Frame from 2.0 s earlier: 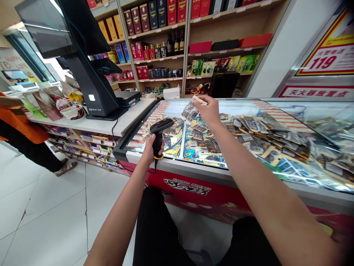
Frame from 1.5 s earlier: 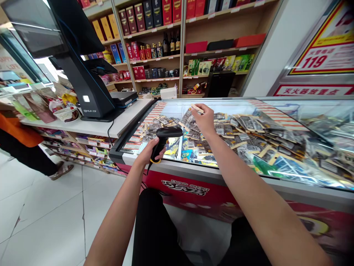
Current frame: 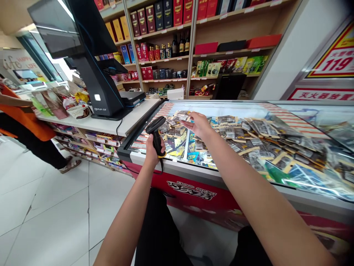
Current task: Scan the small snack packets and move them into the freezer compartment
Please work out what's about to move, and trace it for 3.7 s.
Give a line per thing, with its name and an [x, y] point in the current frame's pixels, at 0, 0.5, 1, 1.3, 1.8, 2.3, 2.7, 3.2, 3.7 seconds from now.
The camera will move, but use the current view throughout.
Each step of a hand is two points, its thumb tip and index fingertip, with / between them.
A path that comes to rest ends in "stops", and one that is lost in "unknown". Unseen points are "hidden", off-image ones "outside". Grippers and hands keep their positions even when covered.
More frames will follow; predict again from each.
black handheld barcode scanner: [155, 129] [158, 131] [166, 133] [170, 134] [176, 136] [157, 130] [158, 130] [161, 130] [164, 132]
small brown snack packet: [183, 118] [174, 122] hidden hidden hidden hidden hidden hidden hidden
small brown snack packet: hidden hidden [203, 118] [202, 116] [200, 118] [186, 113] [169, 125] hidden hidden
small brown snack packet: hidden hidden hidden hidden hidden hidden hidden [200, 138] [201, 125]
right hand: [187, 113]/[190, 114] [175, 117]/[178, 118] [199, 124]/[204, 120] [199, 113]/[201, 109] [197, 115]/[199, 112] [184, 116]/[184, 114] [175, 125]/[166, 122] [194, 143]/[197, 135] [192, 130]/[200, 116]

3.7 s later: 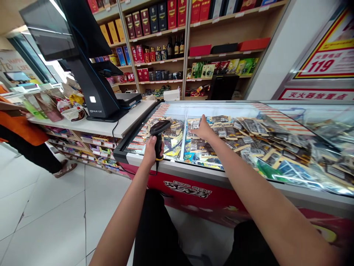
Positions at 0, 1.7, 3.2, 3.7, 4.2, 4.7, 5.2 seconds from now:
black handheld barcode scanner: [159, 132] [154, 130] [163, 134] [151, 130] [153, 130] [153, 130] [164, 135]
small brown snack packet: [195, 125] [165, 120] hidden hidden hidden hidden hidden
small brown snack packet: hidden hidden [194, 124] [178, 115] [162, 118] hidden hidden
small brown snack packet: hidden hidden hidden hidden hidden [199, 137] [195, 127]
left hand: [156, 135]/[161, 141] [150, 133]/[157, 140] [158, 136]/[165, 143] [148, 133]/[156, 140] [149, 133]/[157, 141] [150, 133]/[157, 143] [160, 140]/[163, 144]
right hand: [187, 130]/[195, 116] [166, 119]/[163, 120] [191, 124]/[193, 118] [178, 117]/[175, 112] [163, 116]/[159, 115] [189, 139]/[198, 135] [192, 133]/[192, 116]

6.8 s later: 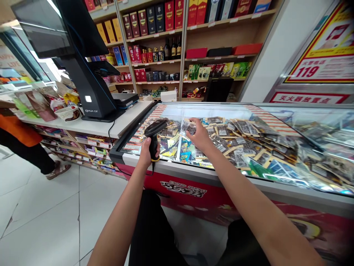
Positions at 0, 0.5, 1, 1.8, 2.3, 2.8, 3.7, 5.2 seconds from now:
black handheld barcode scanner: [154, 133] hidden hidden [156, 133] [157, 135] [161, 137] [119, 137] [178, 151]
small brown snack packet: [189, 127] [164, 111] hidden hidden hidden hidden hidden hidden
small brown snack packet: hidden hidden hidden [197, 146] [192, 130] [175, 136] [145, 146] hidden
right hand: [187, 131]/[188, 120] [166, 113]/[162, 110] [175, 123]/[172, 118] [195, 151]/[197, 141] [194, 124]/[193, 119] unknown

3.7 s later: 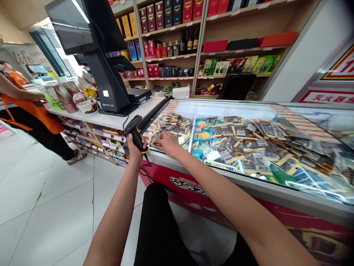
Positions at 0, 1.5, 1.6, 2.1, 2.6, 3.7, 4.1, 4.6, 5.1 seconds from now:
black handheld barcode scanner: [134, 130] [193, 148] [194, 147] [191, 146] [188, 145] [157, 136] [184, 135] [183, 135] [191, 140]
small brown snack packet: hidden hidden hidden hidden hidden hidden [220, 134] [215, 121] [213, 123]
left hand: [129, 130]/[140, 133] [190, 154]/[190, 159] [191, 152]/[191, 158] [187, 148]/[193, 154] [183, 146]/[191, 153] [153, 136]/[160, 145] [180, 137]/[187, 141] [178, 138]/[184, 144] [186, 140]/[190, 148]
right hand: [156, 146]/[154, 144] [223, 131]/[220, 128] [225, 130]/[220, 128] [229, 131]/[219, 127] unknown

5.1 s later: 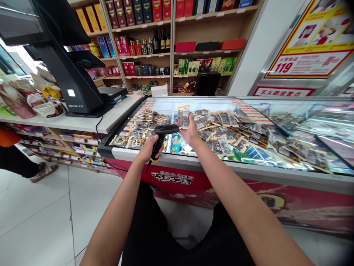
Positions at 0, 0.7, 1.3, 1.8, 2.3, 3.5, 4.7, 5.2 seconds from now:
black handheld barcode scanner: [163, 134] [120, 134] [136, 130] [159, 128] [160, 128] [145, 128] [166, 134] [166, 135]
small brown snack packet: [184, 117] [151, 136] hidden hidden hidden hidden hidden hidden
small brown snack packet: hidden hidden hidden [198, 117] [182, 121] [165, 127] hidden hidden
left hand: [158, 135]/[164, 142] [115, 134]/[127, 142] [131, 133]/[141, 140] [155, 130]/[163, 135] [156, 130]/[163, 136] [140, 129]/[152, 139] [162, 133]/[166, 142] [162, 135]/[166, 143]
right hand: [191, 112]/[178, 114] [151, 142]/[152, 134] [179, 125]/[184, 118] [193, 122]/[199, 117] [179, 124]/[182, 118] [169, 128]/[167, 123] unknown

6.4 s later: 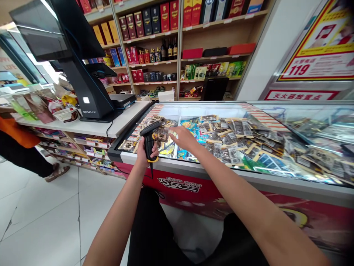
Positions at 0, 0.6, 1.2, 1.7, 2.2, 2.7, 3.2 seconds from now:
black handheld barcode scanner: [149, 134] [159, 137] [160, 137] [167, 140] [168, 140] [156, 136] [158, 137]
small brown snack packet: hidden [235, 125] [202, 120] [191, 126] [190, 126] [174, 131] hidden
left hand: [144, 134]/[154, 142] [155, 138]/[164, 143] [155, 138]/[163, 145] [163, 139]/[166, 148] [164, 140]/[165, 148] [150, 134]/[160, 143] [153, 137]/[162, 144]
right hand: [169, 134]/[168, 128] [228, 129]/[242, 120] [196, 112]/[200, 116] [189, 124]/[192, 122] [188, 126]/[191, 124] [173, 135]/[173, 127] [224, 126]/[235, 122]

